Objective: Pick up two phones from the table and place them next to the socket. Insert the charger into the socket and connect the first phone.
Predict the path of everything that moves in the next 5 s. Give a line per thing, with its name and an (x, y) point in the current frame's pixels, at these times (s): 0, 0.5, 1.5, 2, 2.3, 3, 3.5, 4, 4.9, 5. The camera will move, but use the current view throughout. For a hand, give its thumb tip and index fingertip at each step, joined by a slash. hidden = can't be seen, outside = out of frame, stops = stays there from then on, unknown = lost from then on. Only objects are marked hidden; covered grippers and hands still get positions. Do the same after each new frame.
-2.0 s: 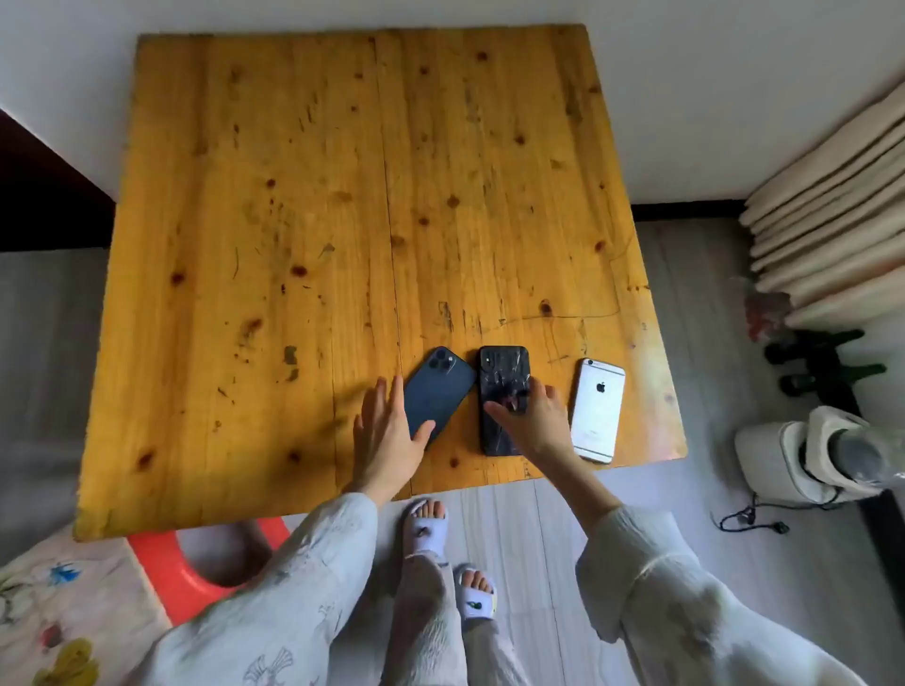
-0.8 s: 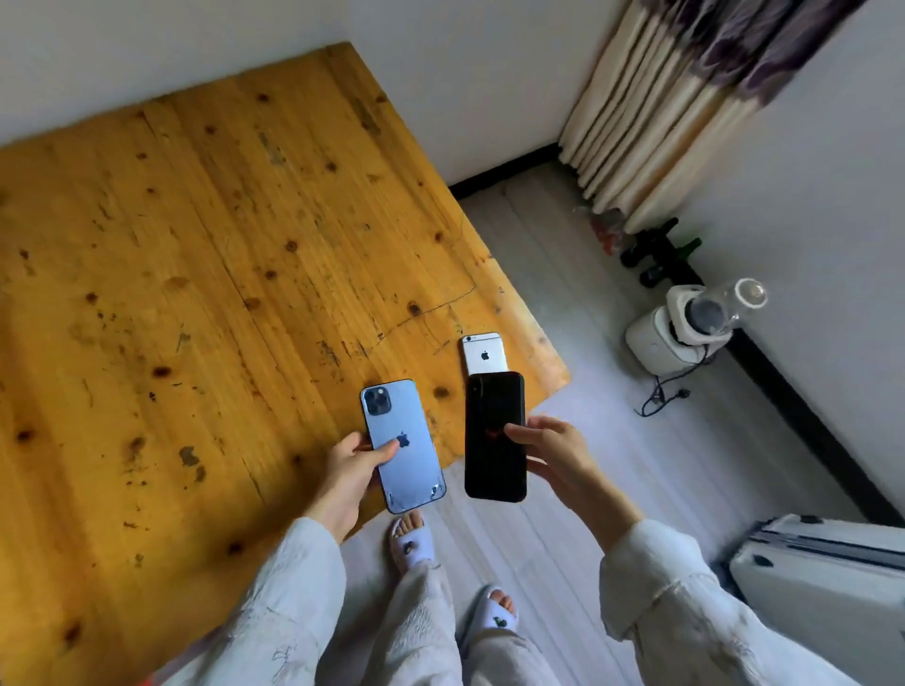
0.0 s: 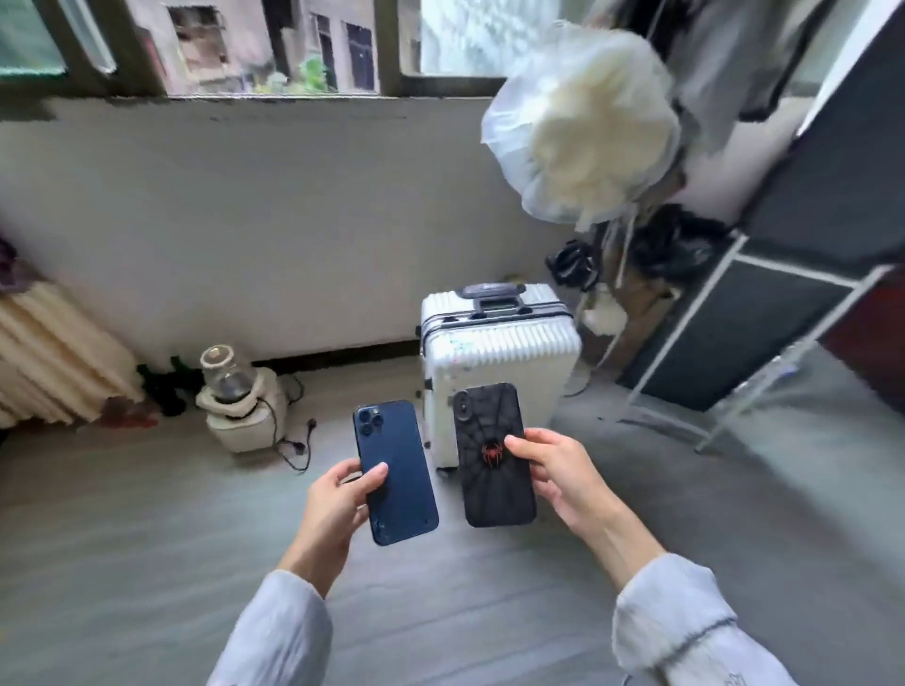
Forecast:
blue phone: (394, 471) (770, 369) outside outside outside outside outside stops
black phone with spider case: (493, 454) (877, 413) outside outside outside outside outside stops
left hand: (385, 469)/(386, 463) (762, 362)/(761, 363) outside outside outside outside outside outside outside outside
right hand: (502, 442)/(497, 436) (887, 409)/(881, 406) outside outside outside outside outside outside outside outside

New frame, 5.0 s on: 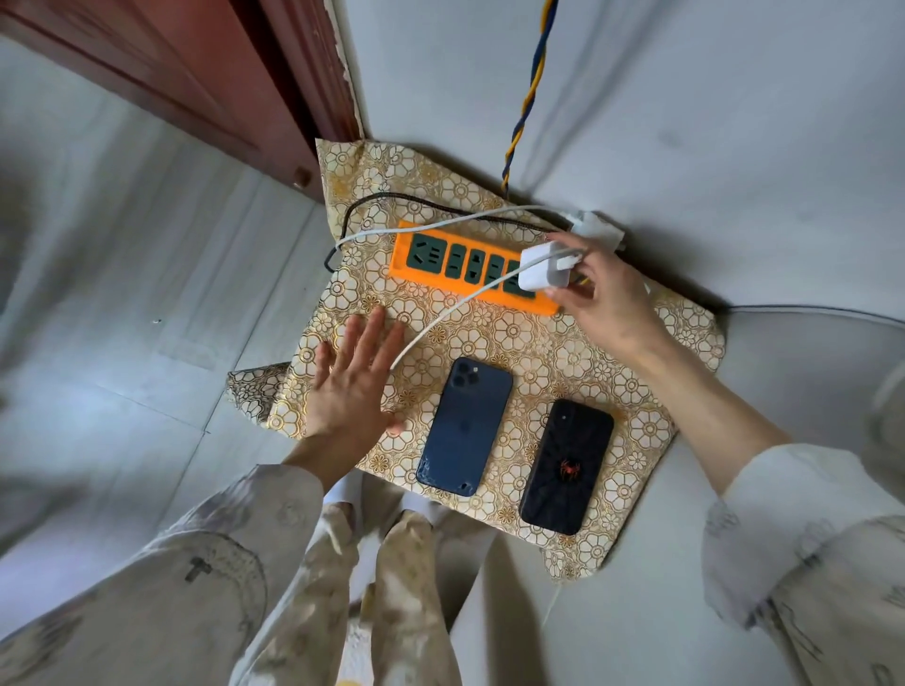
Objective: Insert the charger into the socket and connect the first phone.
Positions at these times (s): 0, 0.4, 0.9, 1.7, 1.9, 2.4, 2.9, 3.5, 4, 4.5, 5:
white charger plug: (544, 266) (528, 274) (519, 274) stops
white charging cable: (428, 327) (422, 308) (414, 302) (397, 386) (392, 412) (445, 402) (338, 350) (370, 423) (269, 411) (328, 473) (239, 492)
left hand: (407, 419)/(396, 315) (408, 419)/(391, 313) (403, 418)/(383, 314) (396, 418)/(396, 438) (393, 447)/(396, 453) (427, 574)/(437, 564) (195, 385)/(239, 403) (360, 582)/(384, 596) (242, 545)/(252, 565) (312, 593)/(330, 602) (365, 504)/(377, 482)
right hand: (544, 293)/(546, 237) (524, 301)/(529, 252) (514, 295)/(522, 243) (372, 504)/(385, 449) (379, 510)/(376, 489) (521, 468)/(495, 456) (439, 606)/(432, 597) (446, 626)/(415, 593) (494, 572)/(448, 608) (477, 522)/(459, 515) (370, 603)/(367, 589)

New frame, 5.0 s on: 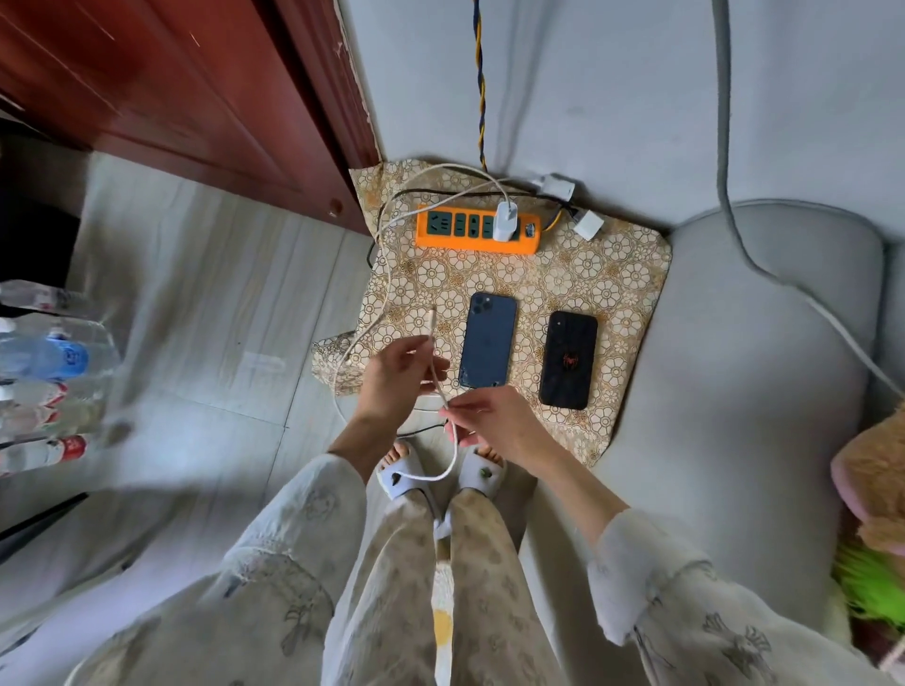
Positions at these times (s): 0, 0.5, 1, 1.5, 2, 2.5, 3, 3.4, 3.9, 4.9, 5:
blue phone: (488, 339) (488, 339) (484, 339) (467, 339) (463, 335) (465, 338) (459, 340) (456, 339) (448, 327) (515, 345) (515, 343)
white charging cable: (339, 410) (344, 379) (340, 376) (340, 371) (340, 373) (340, 374) (340, 374) (337, 377) (338, 372) (339, 343) (339, 343)
left hand: (429, 344)/(434, 341) (403, 382)/(412, 372) (395, 392)/(405, 384) (426, 398)/(436, 396) (428, 390)/(438, 384) (422, 390)/(434, 385) (417, 391)/(427, 379) (416, 385)/(427, 388) (409, 378)/(421, 390) (461, 389)/(473, 358) (467, 383)/(479, 351)
right hand: (442, 407)/(438, 410) (467, 338)/(519, 327) (486, 333)/(502, 338) (485, 343)/(484, 338) (483, 340)/(479, 338) (484, 342)/(479, 341) (479, 345)/(474, 342) (474, 345)/(472, 340) (464, 335)/(459, 326) (531, 345)/(535, 338) (534, 344)/(534, 340)

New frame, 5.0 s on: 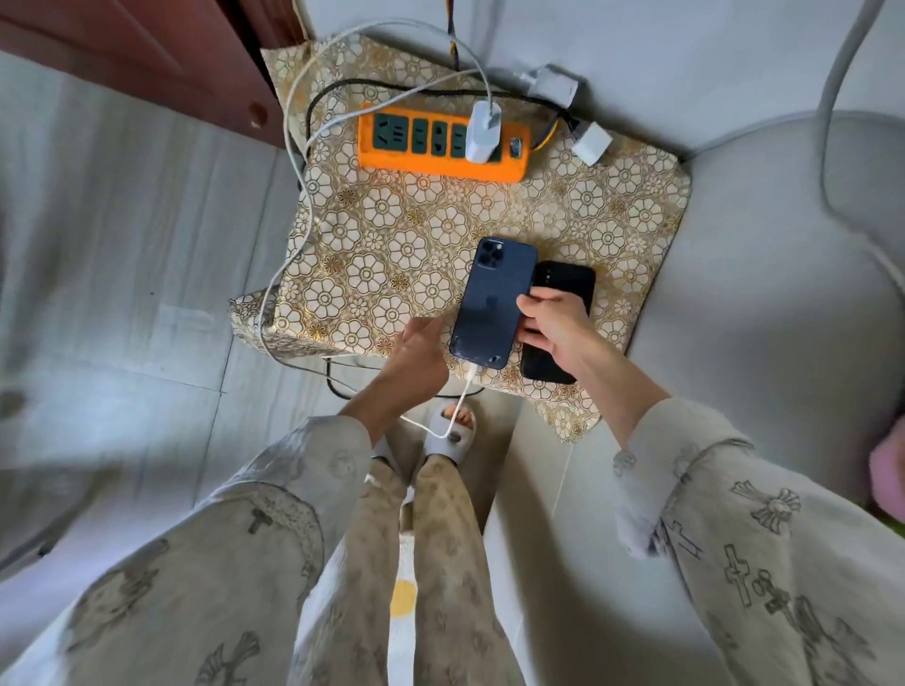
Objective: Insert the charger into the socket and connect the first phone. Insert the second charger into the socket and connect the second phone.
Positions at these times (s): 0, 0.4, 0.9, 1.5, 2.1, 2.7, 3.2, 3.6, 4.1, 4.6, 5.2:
white charger plug: (554, 86) (554, 86) (554, 86) (554, 86) (546, 87) (464, 83) (411, 134) (454, 106) (451, 115) (449, 117) (442, 126)
small white cube adapter: (591, 143) (591, 143) (585, 139) (556, 103) (552, 157) stops
white charging cable: (346, 117) (346, 117) (346, 117) (346, 117) (341, 126) (326, 180) (368, 143) (401, 114) (353, 125) (349, 134) (353, 138)
left hand: (432, 355)/(447, 312) (429, 332)/(447, 280) (408, 329)/(411, 232) (381, 241)/(397, 202) (406, 173)/(422, 113) (425, 96)/(432, 90) (369, 95)/(379, 101) (345, 171)/(352, 113) (367, 222)/(386, 147) stops
right hand: (518, 304)/(517, 297) (538, 278)/(539, 307) (584, 155)/(598, 121) (544, 112)/(553, 71) (568, 91)/(568, 69) (499, 102)/(485, 63) (410, 179)/(404, 104) (458, 141)/(449, 79) (465, 125)/(442, 78) (465, 138)/(445, 84) (442, 139)/(443, 99)

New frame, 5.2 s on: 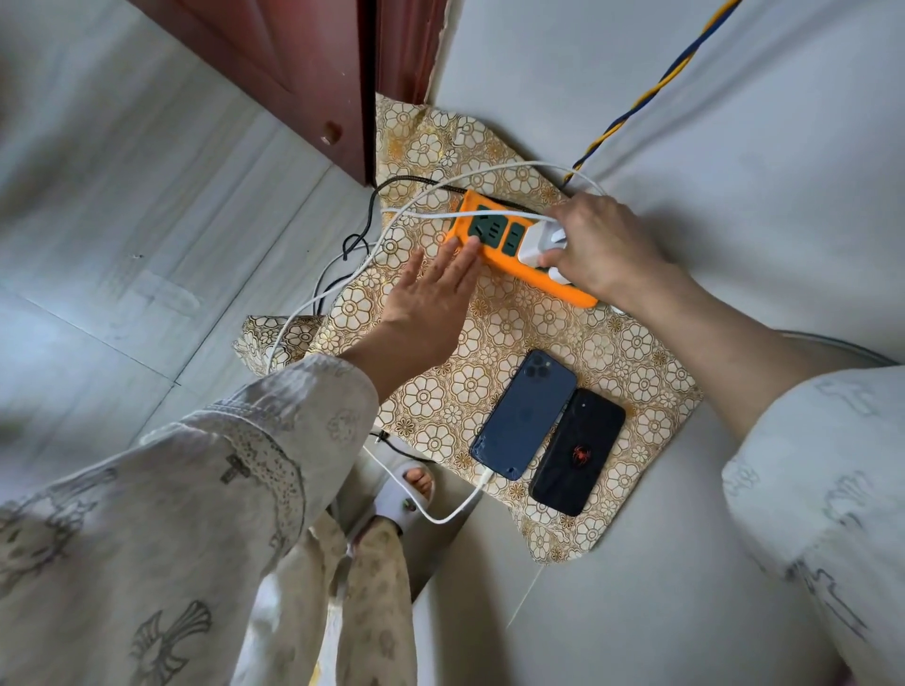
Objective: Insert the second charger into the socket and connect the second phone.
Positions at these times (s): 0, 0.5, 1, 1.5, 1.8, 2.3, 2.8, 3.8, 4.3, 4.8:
white charging cable: (445, 215) (447, 221) (475, 239) (478, 309) (467, 318) (439, 271) outside hidden hidden hidden
left hand: (439, 306)/(479, 239) (432, 315)/(474, 252) (441, 262)/(464, 223) (519, 271)/(543, 271) (488, 252)/(525, 238) (454, 353)/(472, 380) (548, 432)/(643, 228) unknown
right hand: (539, 255)/(550, 219) (543, 255)/(552, 214) (532, 316)/(529, 288) (414, 336)/(402, 318) (435, 344)/(414, 353) (562, 370)/(525, 330) unknown

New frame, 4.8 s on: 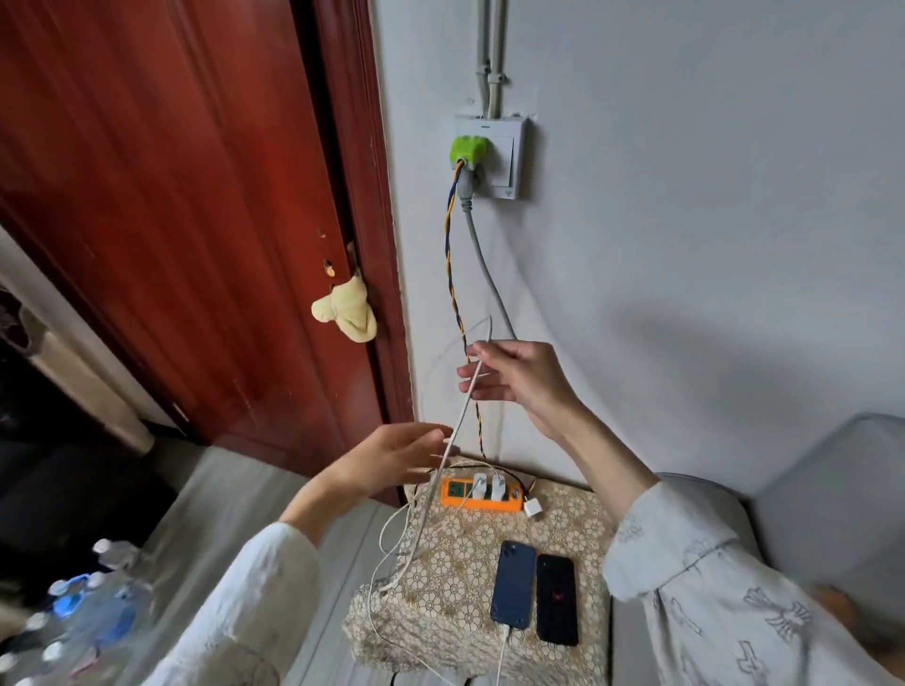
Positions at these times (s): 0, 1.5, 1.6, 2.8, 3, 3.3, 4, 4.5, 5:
black phone with spider case: (557, 598) (557, 598) (557, 598) (557, 598) (549, 578) (550, 589) (530, 562) (525, 553) (525, 555)
white charging cable: (467, 400) (459, 513) (454, 520) (431, 529) (430, 529) (433, 527) (440, 531) stops
left hand: (443, 435)/(458, 437) (450, 443)/(462, 455) (436, 427)/(448, 430) (472, 595)/(483, 594) (474, 605)/(484, 605) (485, 611)/(490, 598) (503, 602)/(509, 610) (498, 593)/(505, 604) (500, 595)/(505, 604)
right hand: (473, 348)/(464, 357) (472, 576)/(477, 587) (482, 593)/(485, 605) (534, 598)/(579, 581) (534, 600)/(583, 587) (554, 590)/(567, 593) (547, 573)/(543, 572) (540, 565)/(538, 562) (539, 568)/(536, 561)

